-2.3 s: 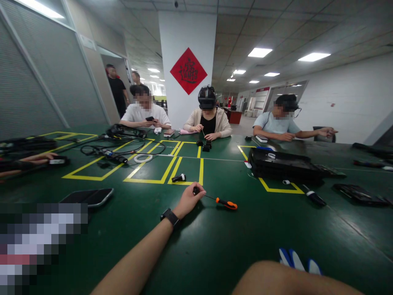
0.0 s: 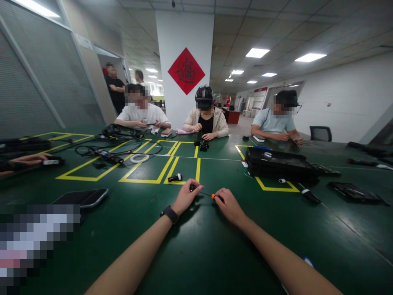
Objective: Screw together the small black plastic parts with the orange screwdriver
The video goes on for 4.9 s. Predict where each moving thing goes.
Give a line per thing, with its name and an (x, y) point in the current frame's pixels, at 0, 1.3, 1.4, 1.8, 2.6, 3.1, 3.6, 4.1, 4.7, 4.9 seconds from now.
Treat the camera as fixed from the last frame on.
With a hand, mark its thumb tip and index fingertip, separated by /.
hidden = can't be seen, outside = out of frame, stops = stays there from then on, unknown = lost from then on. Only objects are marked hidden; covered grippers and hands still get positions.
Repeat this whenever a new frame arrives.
left hand: (201, 187)/(199, 186) (200, 188)/(200, 187) (200, 188)/(200, 187) (200, 188)/(200, 187) (199, 188)/(199, 186) (200, 188)/(200, 187) (200, 188)/(199, 187) (195, 182)/(200, 187) stops

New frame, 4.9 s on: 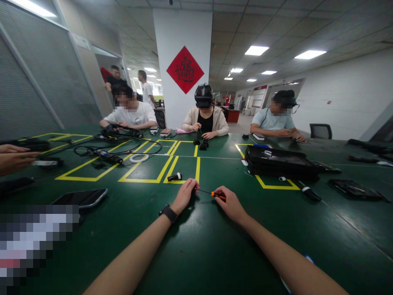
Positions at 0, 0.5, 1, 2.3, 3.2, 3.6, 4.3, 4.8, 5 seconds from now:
left hand: (195, 181)/(199, 186) (194, 180)/(199, 185) (200, 185)/(199, 186) (200, 187)/(199, 186) (201, 186)/(200, 186) stops

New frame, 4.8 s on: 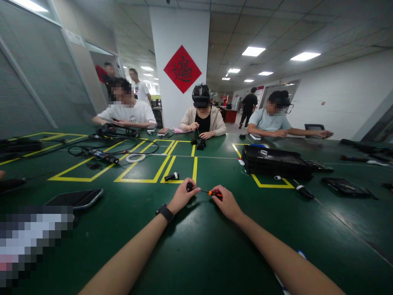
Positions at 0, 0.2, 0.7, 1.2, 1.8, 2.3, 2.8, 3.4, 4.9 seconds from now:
left hand: (199, 188)/(196, 187) (199, 188)/(196, 186) (199, 187)/(196, 185) (197, 185)/(196, 186) (197, 185)/(196, 186) (196, 184)/(196, 185) (191, 181)/(191, 180) (192, 182)/(192, 181) (197, 185)/(196, 186)

